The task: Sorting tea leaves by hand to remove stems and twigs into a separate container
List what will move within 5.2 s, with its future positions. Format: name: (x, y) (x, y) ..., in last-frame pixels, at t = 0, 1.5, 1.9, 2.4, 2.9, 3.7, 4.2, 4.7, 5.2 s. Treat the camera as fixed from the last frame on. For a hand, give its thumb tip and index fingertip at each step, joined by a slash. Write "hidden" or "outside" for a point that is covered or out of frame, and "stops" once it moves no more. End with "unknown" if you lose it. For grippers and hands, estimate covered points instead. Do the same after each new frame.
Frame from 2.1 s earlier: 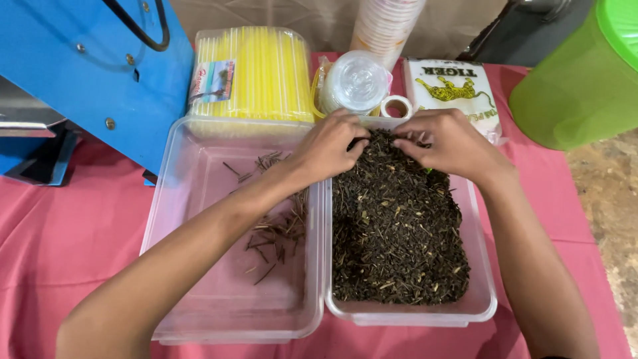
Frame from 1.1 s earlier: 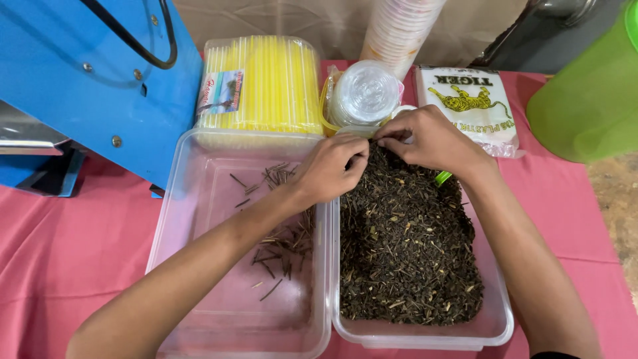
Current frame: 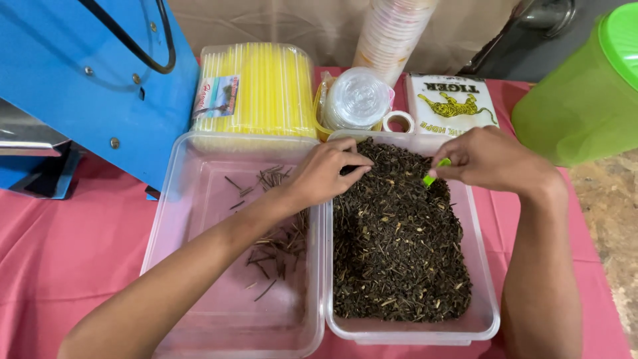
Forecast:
green plastic spoon: (435, 173) (427, 151) (425, 154) (444, 155) (431, 161) (421, 149) (422, 169) (440, 248) (399, 274)
left hand: (368, 171)/(373, 161) (365, 175)/(373, 174) (365, 168)/(373, 166) (368, 168)/(370, 161) (364, 168)/(370, 168) (374, 153)/(378, 155) (382, 171)/(380, 175) (379, 168)/(376, 172) (380, 170)/(376, 173)
right hand: (433, 177)/(434, 177) (423, 155)/(425, 165) (418, 164)/(413, 169) (456, 137)/(453, 136) (433, 144)/(438, 136) (418, 151)/(400, 136) (432, 175)/(417, 159) (451, 251)/(427, 248) (441, 269)/(413, 271)

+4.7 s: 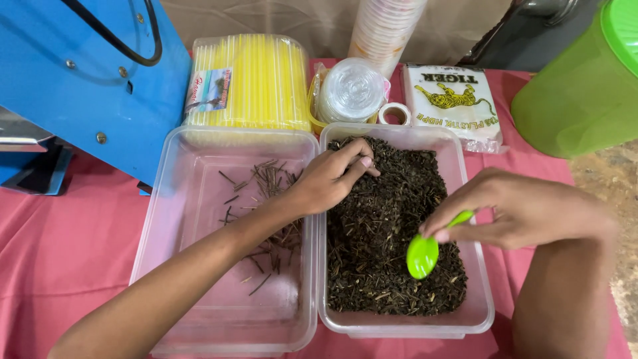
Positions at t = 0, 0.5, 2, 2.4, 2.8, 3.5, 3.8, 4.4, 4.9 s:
green plastic spoon: (432, 242) (390, 269) (388, 236) (406, 195) (406, 170) (363, 214) (377, 189) (430, 159) (432, 168)
left hand: (372, 162)/(369, 166) (373, 163)/(369, 166) (373, 165)/(367, 169) (372, 162)/(365, 165) (363, 155)/(362, 157) (357, 153)/(365, 159) (357, 148)/(366, 162) (362, 155)/(359, 160) (364, 157)/(362, 162)
right hand: (442, 246)/(419, 242) (432, 264)/(404, 266) (400, 241)/(391, 238) (423, 201)/(408, 195) (425, 172)/(412, 169) (399, 218)/(359, 197) (399, 201)/(376, 160) (452, 154)/(472, 176) (435, 169)/(429, 174)

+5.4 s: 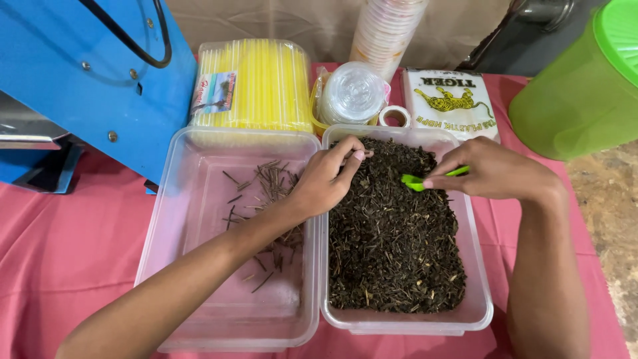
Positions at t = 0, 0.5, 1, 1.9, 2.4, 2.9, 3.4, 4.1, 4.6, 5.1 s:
green plastic spoon: (427, 179) (424, 152) (404, 158) (404, 139) stops
left hand: (363, 154)/(361, 160) (363, 158)/(362, 156) (347, 147)/(352, 151) (337, 138)/(342, 143) (338, 137)/(343, 144) (351, 149)/(357, 152) (357, 161)/(362, 157) (360, 159)/(361, 155) stops
right hand: (427, 191)/(419, 188) (440, 148)/(434, 144) (406, 164)/(400, 147) (342, 187)/(350, 160) (350, 176)/(339, 162) (375, 177)/(366, 168) (399, 179)/(373, 167) (393, 188)/(387, 170) (381, 177)/(369, 172) (375, 185)/(364, 180)

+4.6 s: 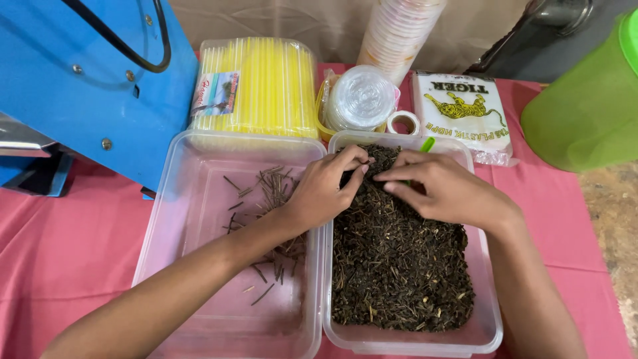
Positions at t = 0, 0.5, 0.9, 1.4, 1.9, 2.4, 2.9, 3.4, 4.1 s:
right hand: (391, 191)/(378, 185) (385, 199)/(373, 193) (385, 174)/(380, 169) (383, 176)/(374, 168) (383, 173)/(376, 169) (381, 175)/(375, 168) (383, 177)/(379, 173) stops

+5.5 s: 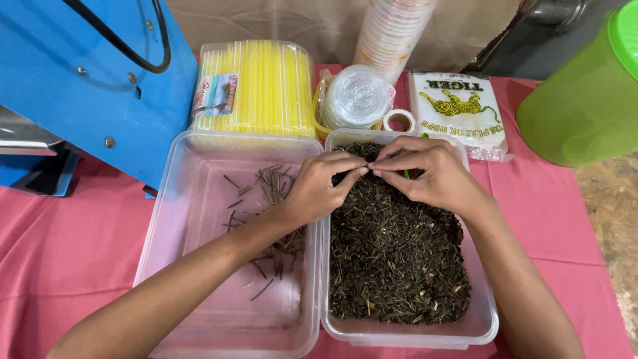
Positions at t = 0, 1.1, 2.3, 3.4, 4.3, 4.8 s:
left hand: (360, 168)/(372, 165) (350, 152)/(353, 150) (350, 156)/(354, 157) (361, 170)/(372, 163) stops
right hand: (380, 176)/(369, 169) (377, 188)/(372, 180) (369, 178)/(361, 169) (384, 175)/(375, 166) (376, 167)/(368, 161) (376, 167)/(368, 161)

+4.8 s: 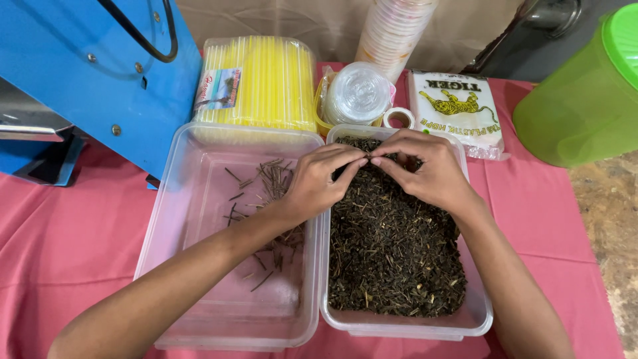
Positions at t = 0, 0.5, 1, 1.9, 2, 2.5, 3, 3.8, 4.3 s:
right hand: (376, 160)/(369, 154) (375, 164)/(371, 158) (374, 165)/(371, 159) (388, 167)/(383, 159) (399, 165)/(392, 161) (429, 191)/(418, 187) (393, 207)/(383, 200) (399, 183)/(400, 169) (442, 168)/(439, 159)

